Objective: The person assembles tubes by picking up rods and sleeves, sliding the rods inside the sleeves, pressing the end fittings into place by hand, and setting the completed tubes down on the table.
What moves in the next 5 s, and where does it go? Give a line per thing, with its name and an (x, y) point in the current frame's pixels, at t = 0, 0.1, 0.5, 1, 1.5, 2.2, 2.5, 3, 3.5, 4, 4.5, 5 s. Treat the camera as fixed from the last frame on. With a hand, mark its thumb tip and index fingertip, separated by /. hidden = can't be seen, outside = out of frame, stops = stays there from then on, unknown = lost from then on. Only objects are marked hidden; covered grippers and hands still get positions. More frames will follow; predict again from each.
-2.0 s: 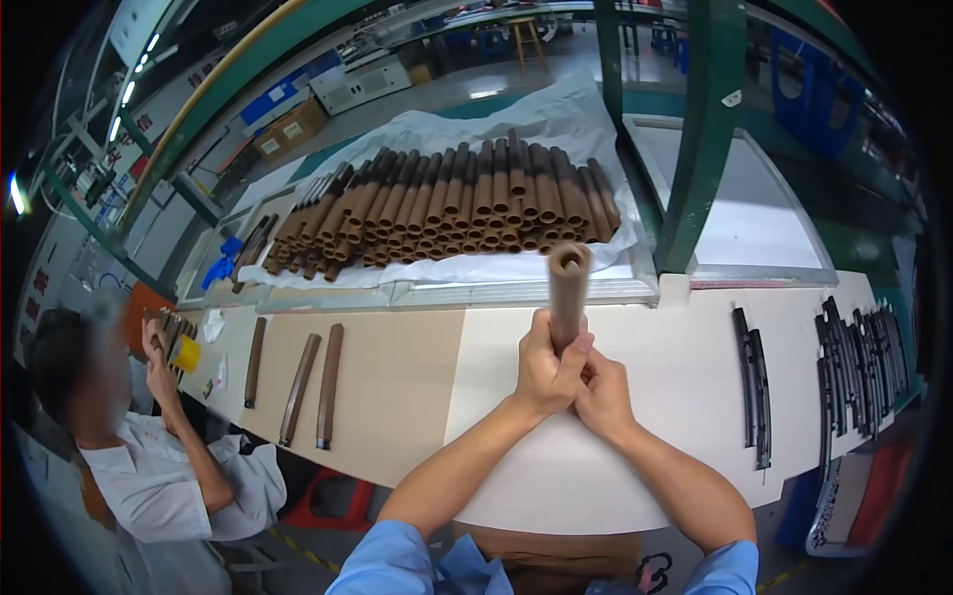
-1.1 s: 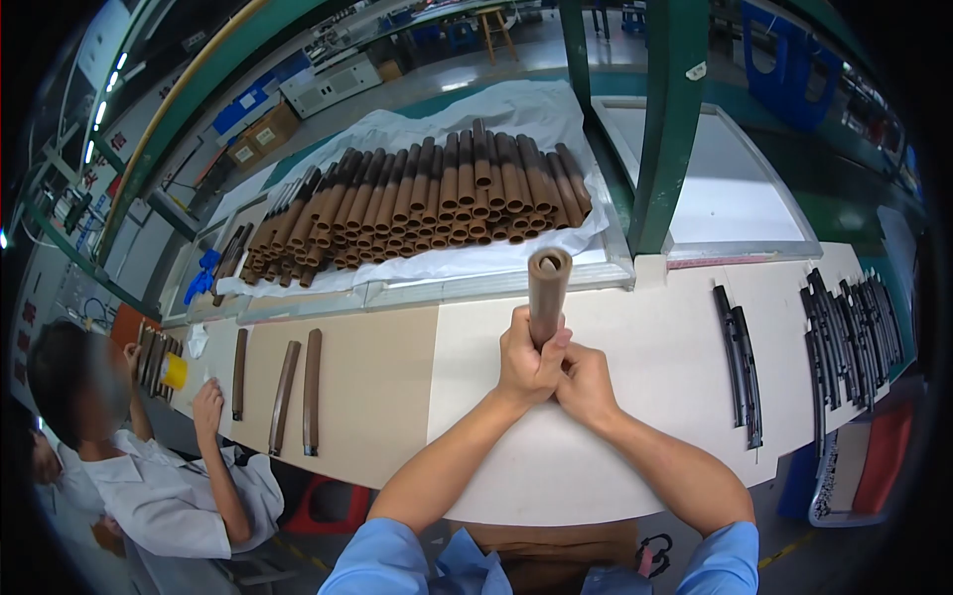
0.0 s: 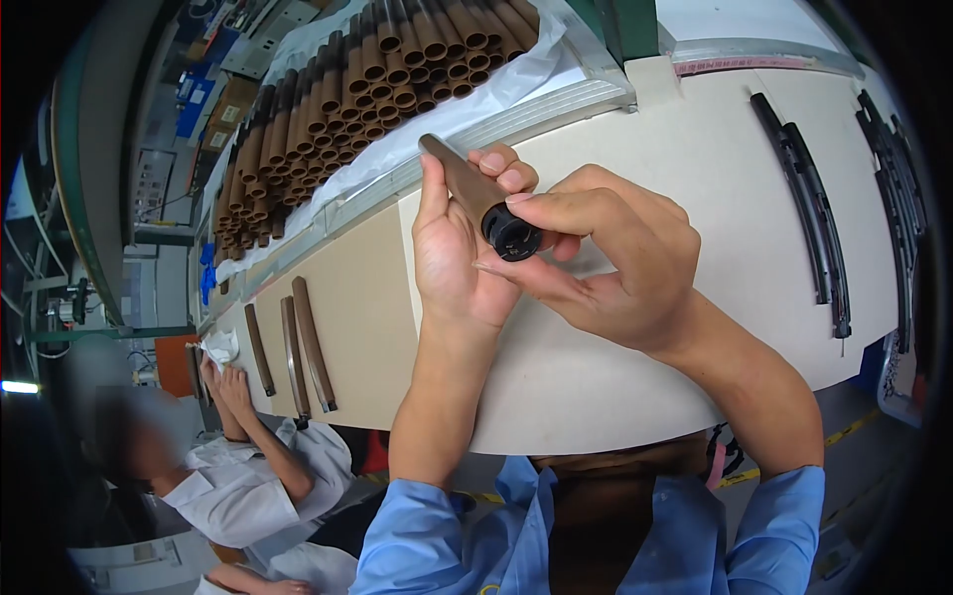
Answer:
brown tube with black insert: (475, 193) (477, 192) (482, 192) (484, 194) (485, 195) (478, 191) (374, 258) (324, 325) (309, 341) (311, 354) stops
brown sleeve: hidden hidden hidden hidden hidden hidden hidden hidden hidden hidden outside (316, 237)
left hand: (429, 156)/(478, 168) (426, 157)/(480, 167) (435, 159)/(479, 168) (434, 163)/(478, 168) (433, 162)/(479, 168) (419, 155)/(470, 165) (337, 272)/(376, 274) (321, 352)/(291, 348) (310, 347)/(271, 339) (395, 14)/(384, 18) (339, 24)/(332, 6) (336, 235)/(352, 228)
right hand: (501, 268)/(530, 216) (501, 270)/(532, 219) (505, 261)/(532, 217) (509, 266)/(537, 223) (508, 268)/(540, 226) (506, 285)/(529, 215) (562, 235)/(534, 162) (525, 211)/(513, 191) (715, 292)/(724, 254) (831, 307)/(849, 288) (824, 314)/(850, 288) (834, 307)/(850, 287)

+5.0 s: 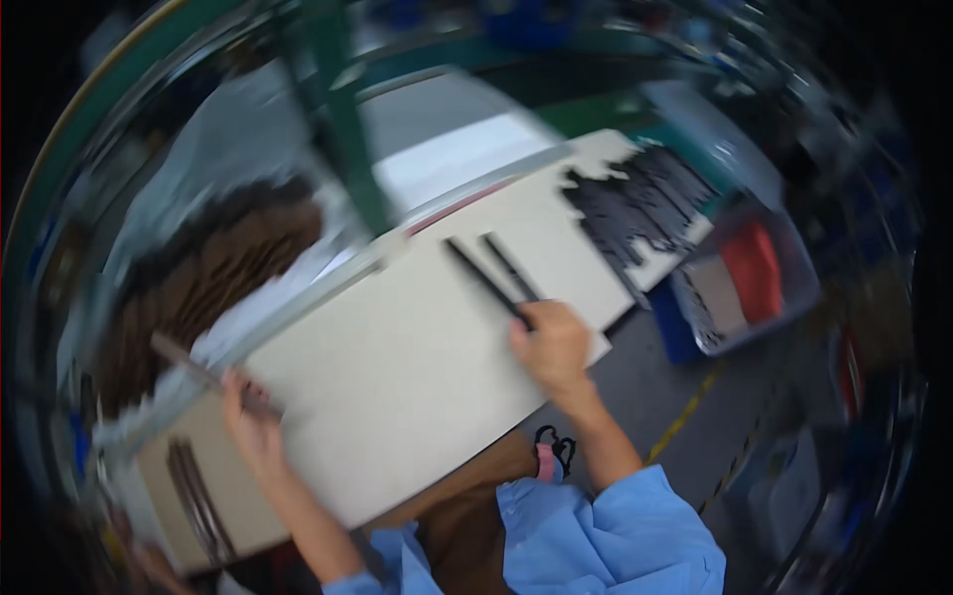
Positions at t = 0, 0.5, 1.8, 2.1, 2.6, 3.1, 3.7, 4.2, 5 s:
brown sleeve: (214, 376) (226, 318) (227, 325) (226, 323) (229, 320) (159, 332) (152, 332) (150, 335) (136, 324)
black rod with white tip: (491, 284) (289, 269) (264, 305) (263, 307) (264, 308) (278, 243) (281, 319) (266, 314) (246, 314)
left hand: (227, 374)/(235, 370) (229, 299)/(246, 281) (244, 303)/(247, 289) (244, 300)/(245, 289) (248, 300)/(249, 289) (136, 328)/(144, 313) (131, 329)/(136, 323) (126, 335)/(134, 328) (117, 322)/(129, 302)
right hand: (523, 323)/(530, 307) (325, 310)/(324, 294) (320, 326)/(323, 307) (314, 332)/(315, 307) (318, 325)/(320, 304) (336, 277)/(333, 247) (319, 356)/(317, 300) (298, 362)/(280, 308) (291, 351)/(268, 311)

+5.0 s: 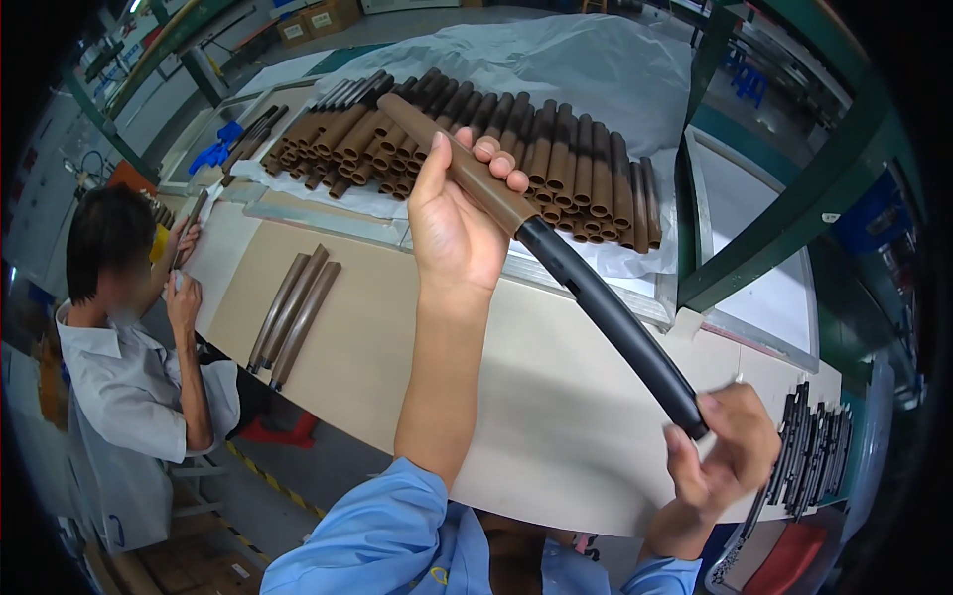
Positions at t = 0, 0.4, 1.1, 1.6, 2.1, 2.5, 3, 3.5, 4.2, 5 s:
brown sleeve: (459, 164) (609, 194) (680, 295) (667, 297) (664, 310) (660, 299) (586, 201) (581, 229) (569, 218) (563, 216)
black rod with white tip: (588, 290) (636, 333) hidden hidden hidden hidden (638, 301) (592, 259) stops
left hand: (436, 134)/(472, 132) (641, 194)/(646, 231) (700, 313)/(687, 311) (687, 309)/(675, 312) (688, 320)/(668, 317) (687, 311)/(671, 321) (582, 169)/(599, 193) (563, 170)/(577, 195) (553, 166)/(566, 190) (548, 161)/(565, 184)
right hand: (662, 426)/(706, 397) (611, 340)/(641, 329) (626, 338)/(632, 317) (628, 340)/(634, 317) (629, 341)/(636, 322) (632, 340)/(638, 320) (621, 311)/(652, 281) (583, 279)/(620, 246) (586, 273)/(619, 252) (579, 276)/(610, 256)

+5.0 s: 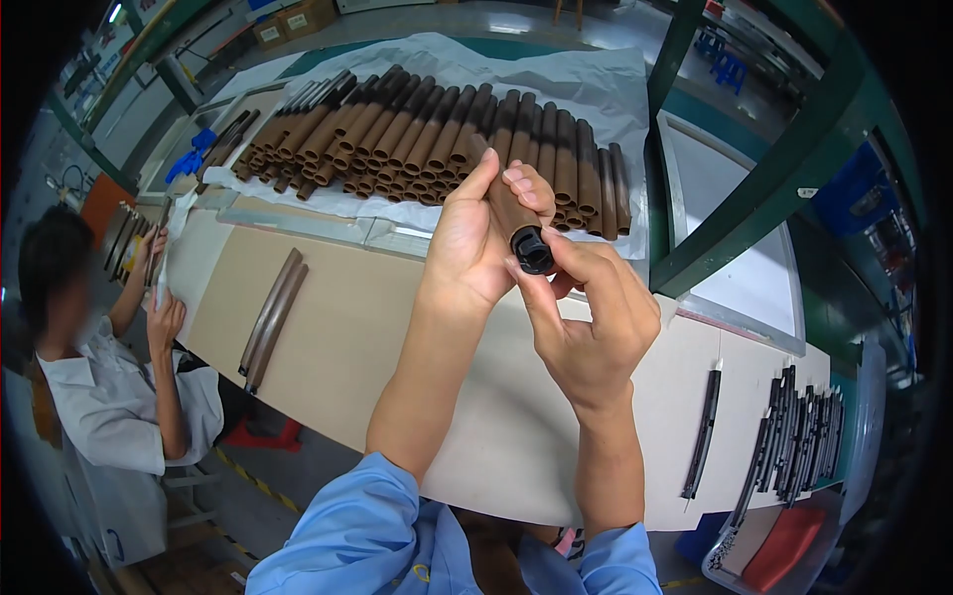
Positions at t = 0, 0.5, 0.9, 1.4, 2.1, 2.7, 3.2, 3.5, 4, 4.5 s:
brown sleeve: (505, 204) (502, 202) (500, 200) (508, 210) (514, 204) (512, 203) (314, 302) (287, 322) hidden hidden
black rod with white tip: (533, 253) (532, 254) (530, 253) (525, 244) (545, 236) (557, 246) hidden hidden hidden hidden
left hand: (492, 149)/(509, 171) (488, 147)/(503, 170) (482, 146)/(501, 169) (486, 149)/(508, 170) (489, 149)/(513, 174) (494, 151)/(512, 178) (322, 329)/(304, 315) (300, 328)/(276, 305) (398, 105)/(375, 88) (382, 105)/(376, 105)
right hand: (521, 264)/(550, 242) (524, 264)/(549, 242) (523, 268)/(547, 241) (519, 259)/(546, 234) (527, 251)/(560, 225) (527, 256)/(560, 236) (561, 469)/(593, 423) (604, 489)/(632, 466) (710, 453)/(732, 441) (701, 464)/(716, 459)

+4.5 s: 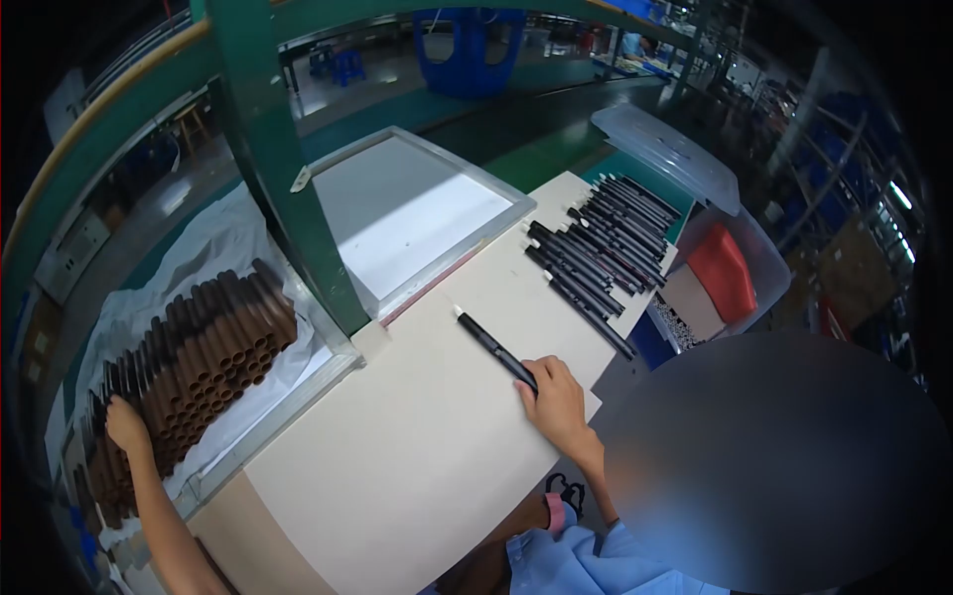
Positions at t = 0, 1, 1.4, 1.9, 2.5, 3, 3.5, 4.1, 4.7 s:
brown sleeve: (115, 405) (117, 476) (210, 460) (215, 476) (208, 489) (158, 463) (152, 472) (153, 465) (161, 475)
black rod with white tip: (502, 354) (431, 383) (246, 425) (248, 447) (247, 411) (275, 417) (289, 448) (287, 435) (287, 446)
left hand: (119, 403)/(117, 406) (121, 485)/(116, 468) (206, 444)/(218, 427) (208, 459)/(210, 440) (185, 472)/(197, 453) (127, 458)/(135, 452) (127, 461)/(130, 461) (129, 465)/(132, 460) (129, 470)/(136, 458)
right hand: (522, 383)/(528, 366) (459, 432)/(466, 411) (282, 461)/(274, 438) (301, 466)/(291, 441) (308, 442)/(303, 420) (351, 464)/(341, 423) (343, 486)/(340, 442) stops

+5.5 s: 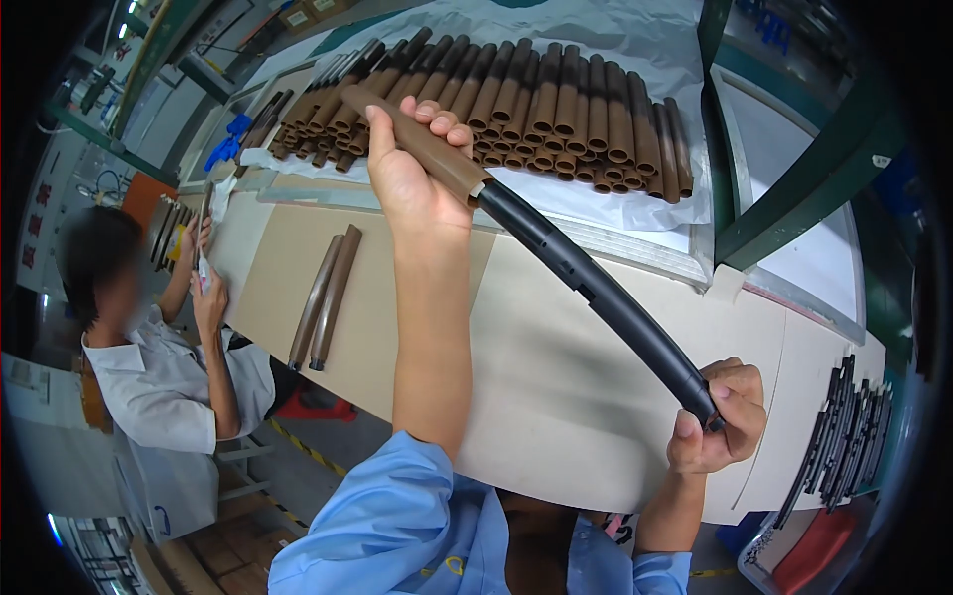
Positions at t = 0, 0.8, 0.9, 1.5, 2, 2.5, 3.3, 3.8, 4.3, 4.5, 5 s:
brown sleeve: (418, 141) (666, 170) (697, 217) (710, 267) (680, 212) (522, 126) (568, 148) (557, 151) (554, 147) (554, 150) (555, 155)
black rod with white tip: (596, 286) (672, 306) hidden hidden hidden (603, 193) (593, 199) (580, 202) stops
left hand: (368, 112)/(415, 101) (715, 222)/(702, 191) (733, 266)/(721, 229) (731, 304)/(721, 260) (723, 257)/(704, 251) (486, 84)/(528, 92) (540, 86)/(580, 112) (526, 84)/(564, 115) (528, 84)/(562, 111) (525, 82)/(560, 111) (518, 83)/(560, 111)
right hand: (678, 410)/(715, 390) (634, 308)/(659, 294) (642, 307)/(664, 295) (647, 299)/(664, 297) (643, 302)/(661, 296) (576, 206)/(618, 172) (575, 208)/(626, 184) (568, 213)/(608, 189) (572, 214)/(608, 187) (572, 213)/(608, 188) (544, 226)/(596, 187)

